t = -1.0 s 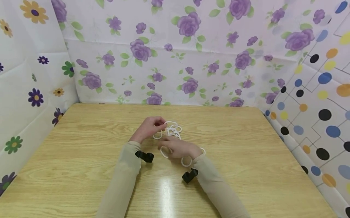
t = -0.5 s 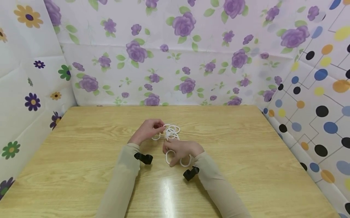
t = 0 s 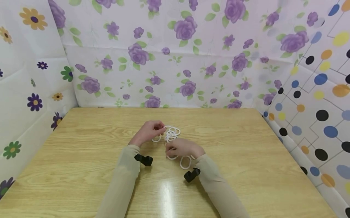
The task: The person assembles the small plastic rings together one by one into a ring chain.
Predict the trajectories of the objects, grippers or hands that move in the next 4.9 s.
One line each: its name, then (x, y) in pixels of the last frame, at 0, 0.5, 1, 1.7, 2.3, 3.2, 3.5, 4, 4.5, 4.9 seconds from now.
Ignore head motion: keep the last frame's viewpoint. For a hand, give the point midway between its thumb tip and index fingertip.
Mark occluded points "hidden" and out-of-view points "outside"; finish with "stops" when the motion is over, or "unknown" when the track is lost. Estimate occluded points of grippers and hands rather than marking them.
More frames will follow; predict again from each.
white plastic ring: (172, 154) (175, 135) (179, 126) (180, 125) (179, 126) (177, 124) (172, 124) (166, 117) (161, 112) (159, 113)
left hand: (165, 129) (165, 128) (167, 128) (170, 129) (172, 131) (170, 125) (167, 123) (161, 118) (156, 114) (156, 115)
right hand: (166, 153) (174, 133) (179, 125) (179, 124) (178, 125) (176, 126) (177, 125) (167, 137) (151, 141) (151, 142)

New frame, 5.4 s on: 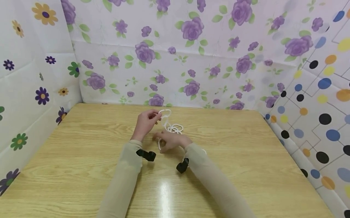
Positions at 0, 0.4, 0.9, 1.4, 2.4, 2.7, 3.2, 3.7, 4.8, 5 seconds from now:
white plastic ring chain: (173, 128) (172, 126) (173, 130) (175, 130) (175, 131) (175, 131) (175, 131) (176, 131) stops
white plastic ring: (165, 113) (165, 113) (166, 112) (169, 115) (170, 118) (172, 118) (172, 119) (175, 123) hidden hidden
white plastic ring: (162, 145) (170, 141) (170, 119) (176, 111) (176, 112) (176, 113) (177, 116) (183, 119) (180, 117) (177, 114)
left hand: (160, 114) (161, 114) (162, 114) (166, 116) (169, 118) (169, 119) (169, 119) (171, 121) (176, 121) (174, 119)
right hand: (155, 145) (162, 138) (170, 114) (179, 112) (177, 116) (177, 117) (179, 116) (182, 114) (177, 121) (179, 121)

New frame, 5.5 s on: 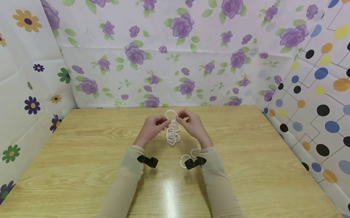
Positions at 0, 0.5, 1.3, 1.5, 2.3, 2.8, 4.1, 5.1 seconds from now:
white plastic ring: (171, 116) (173, 120) (171, 120) (171, 120) (171, 119) (173, 122) (175, 125) (174, 126)
white plastic ring: (185, 161) (185, 161) (185, 161) (185, 161) (185, 161) (186, 161) (186, 138) (180, 125)
right hand: (175, 117) (175, 116) (174, 119) (177, 122) (177, 153) (180, 159) (182, 131) (176, 119)

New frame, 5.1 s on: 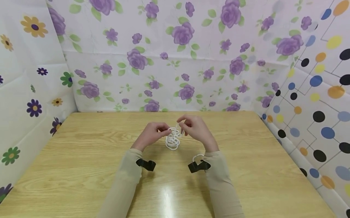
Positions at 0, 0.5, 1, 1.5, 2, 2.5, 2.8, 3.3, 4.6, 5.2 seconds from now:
white plastic ring: (180, 128) (180, 129) (178, 128) (176, 126) (173, 124) (174, 127) stops
white plastic ring: (199, 159) (199, 159) (199, 159) (199, 159) (199, 159) (199, 159) (199, 159) (199, 159) (197, 160) (192, 152)
right hand: (177, 123) (176, 124) (176, 124) (178, 123) (177, 126) (177, 132) (177, 131) (177, 130) (196, 158) (196, 150)

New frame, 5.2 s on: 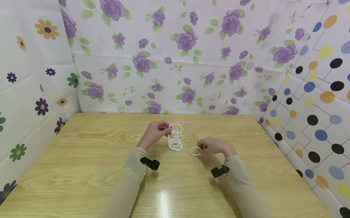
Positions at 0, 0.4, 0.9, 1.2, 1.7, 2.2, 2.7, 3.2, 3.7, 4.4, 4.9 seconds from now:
white plastic ring chain: (175, 140) (175, 140) (174, 140) (175, 140) (175, 140) (175, 141) (176, 141) (175, 141) (175, 141) (179, 141) (183, 140)
white plastic ring: (195, 151) (191, 130) (181, 125) (181, 127) (182, 128) (182, 129) (180, 127) (177, 124) (176, 125) (195, 119) (206, 118)
right hand: (197, 150) (192, 129) (181, 118) (180, 119) (180, 121) (179, 122) (178, 122) (178, 121) (179, 124) (197, 114) (208, 113)

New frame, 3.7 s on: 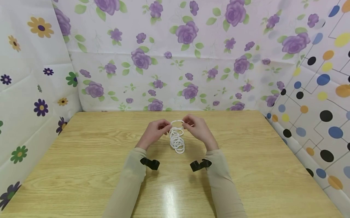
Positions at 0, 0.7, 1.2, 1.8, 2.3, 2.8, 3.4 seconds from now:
white plastic ring chain: (177, 140) (181, 140) (185, 139) (187, 137) (183, 133) (183, 138) (181, 139)
white plastic ring: (177, 124) (197, 118) (208, 117) (218, 118) (222, 126) (229, 131) (222, 139)
left hand: (170, 126) (174, 131) (173, 130) (158, 130) (148, 136) (138, 139) (136, 139)
right hand: (180, 123) (198, 112) (210, 111) (219, 113) (222, 121) (230, 128) (230, 135)

